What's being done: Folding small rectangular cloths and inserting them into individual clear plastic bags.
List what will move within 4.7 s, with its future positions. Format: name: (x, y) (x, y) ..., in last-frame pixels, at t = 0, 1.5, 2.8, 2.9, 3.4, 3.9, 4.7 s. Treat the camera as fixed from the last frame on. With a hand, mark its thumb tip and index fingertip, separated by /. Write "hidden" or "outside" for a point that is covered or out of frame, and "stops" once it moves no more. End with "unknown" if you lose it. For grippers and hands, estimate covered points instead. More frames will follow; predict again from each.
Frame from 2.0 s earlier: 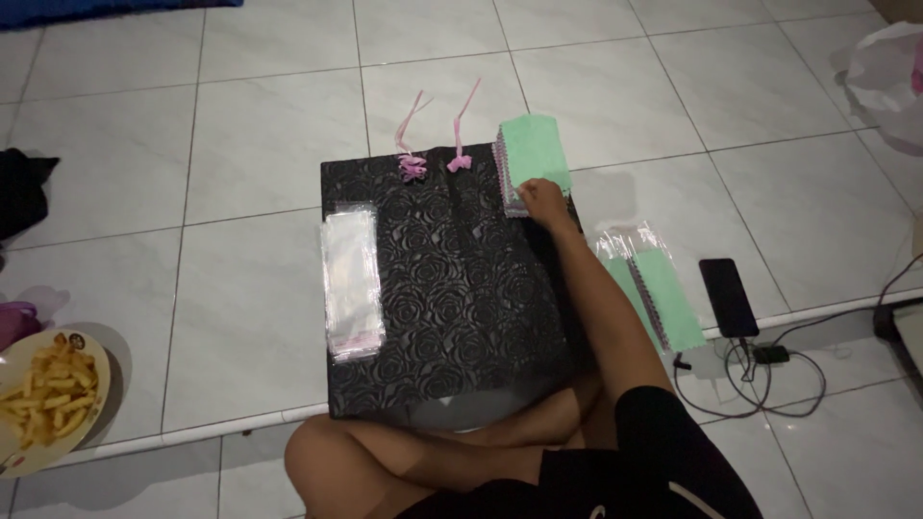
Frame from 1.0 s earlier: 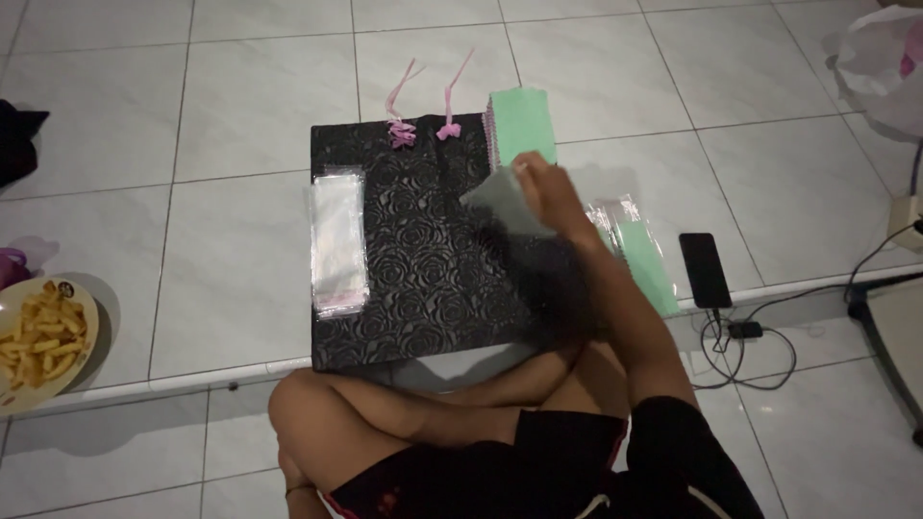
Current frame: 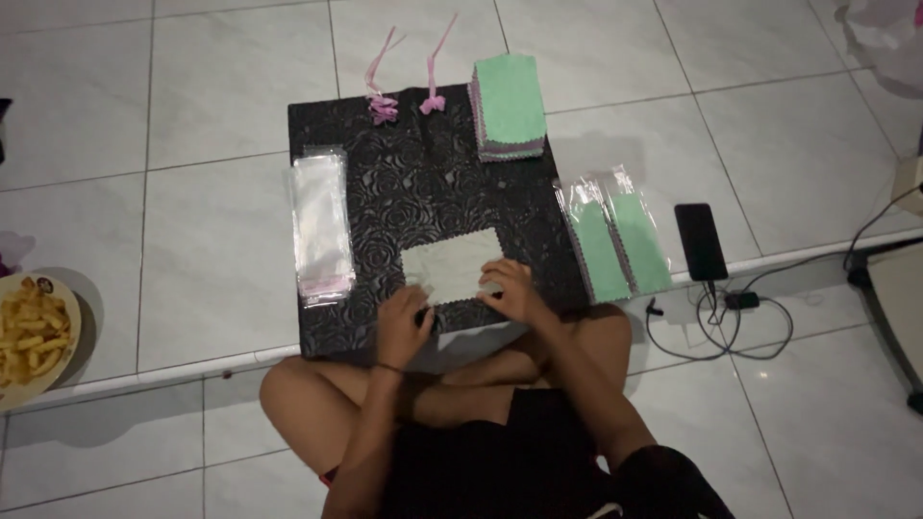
green cloth with zigzag edges: (453, 267) (448, 291) (445, 289) (445, 290) (445, 289) (444, 288) (437, 288)
left hand: (428, 308)/(422, 294) (425, 331)/(417, 321) (404, 297)/(394, 300) stops
right hand: (478, 296)/(480, 285) (485, 300)/(482, 298) (483, 273)/(489, 271) (483, 272)/(489, 270) (483, 272)/(489, 268) (482, 270)/(491, 259) (453, 295)/(460, 269)

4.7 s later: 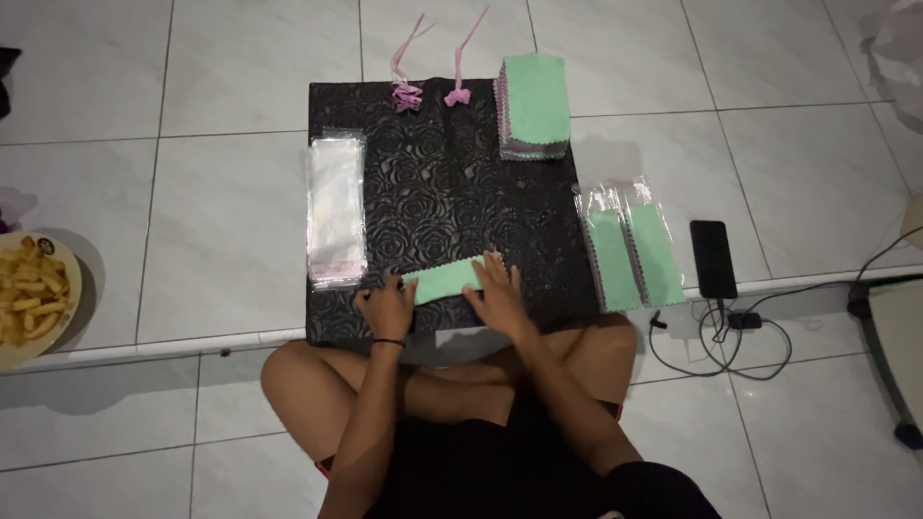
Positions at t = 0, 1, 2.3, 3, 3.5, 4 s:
clear plastic bag: (336, 209) (336, 209) (339, 208) (409, 290) (458, 317) (459, 314)
left hand: (414, 280)/(400, 283) (416, 292)/(409, 282) (339, 244)/(337, 241) (414, 293)/(419, 299) (437, 314)/(440, 312) (454, 316)/(447, 309)
right hand: (464, 288)/(472, 262) (459, 288)/(463, 267) (462, 292)/(464, 274) (440, 340)/(439, 315) (474, 300)/(475, 294) (477, 300)/(478, 295)

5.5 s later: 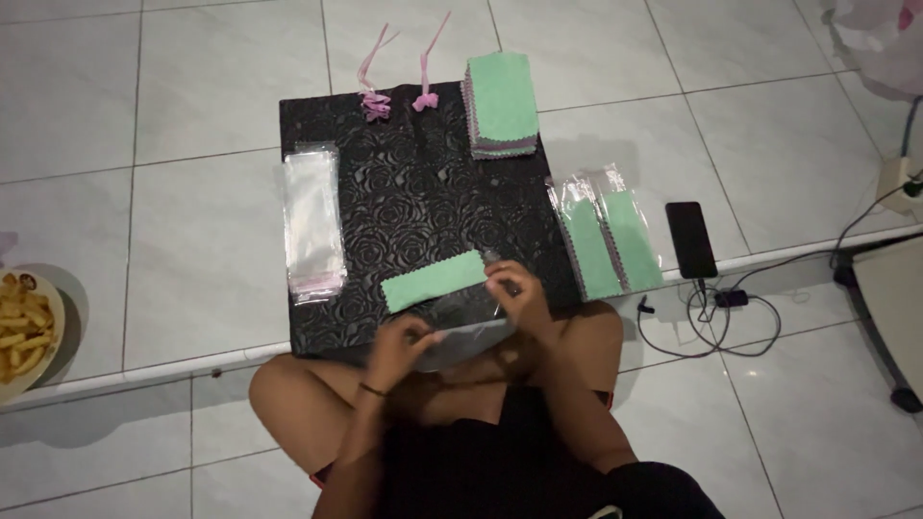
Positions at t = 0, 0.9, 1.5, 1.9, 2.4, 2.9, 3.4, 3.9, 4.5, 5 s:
clear plastic bag: (454, 314) (443, 299) (440, 305) (439, 307) (429, 308) (425, 317) (420, 335) (419, 327) (352, 322) (364, 328)
left hand: (438, 338)/(425, 330) (379, 306)/(380, 306) (375, 306)/(371, 308) (376, 308)/(372, 312) (364, 312)/(348, 307) (460, 331)/(436, 292) (462, 327)/(443, 297) (449, 325)/(428, 306) (383, 333)/(346, 316) (390, 336)/(358, 314)
right hand: (486, 284)/(487, 285) (503, 285)/(503, 284) (499, 286)/(500, 283) (497, 284)/(496, 283) (488, 292)/(488, 288) (460, 314)/(460, 309) (451, 335)/(449, 328) (452, 324)/(450, 297) (422, 287)/(417, 266) (416, 286)/(417, 271)

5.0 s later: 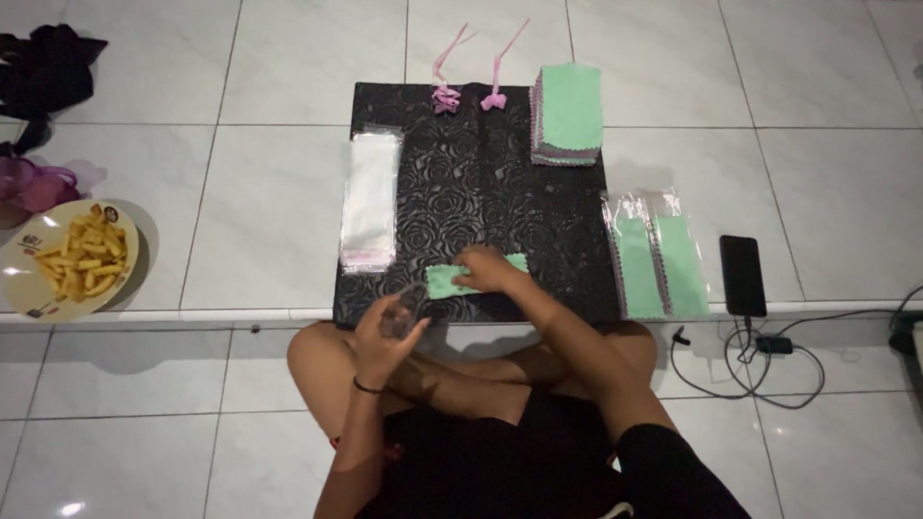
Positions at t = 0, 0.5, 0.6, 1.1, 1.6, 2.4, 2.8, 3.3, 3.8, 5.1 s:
green cloth with zigzag edges: (477, 275) (479, 279) (479, 277) (496, 276) (537, 286) (543, 300) (545, 304) stops
clear plastic bag: (402, 311) (403, 311) (402, 311) (411, 308) (424, 316) (428, 332) (422, 336) (417, 338) (420, 335) (422, 331)
left hand: (426, 323)/(399, 297) (423, 323)/(397, 297) (423, 323)/(396, 296) (427, 321)/(406, 292) (449, 331)/(440, 296) (471, 343)/(471, 306) (472, 337)/(472, 301) (475, 338)/(478, 302) (477, 346)/(481, 314) (483, 340)/(487, 318)
right hand: (454, 282)/(456, 267) (450, 298)/(446, 283) (447, 306)/(444, 284) (468, 282)/(467, 277) (512, 293)/(511, 278) (511, 310)/(509, 309) (512, 316)/(509, 312) stops

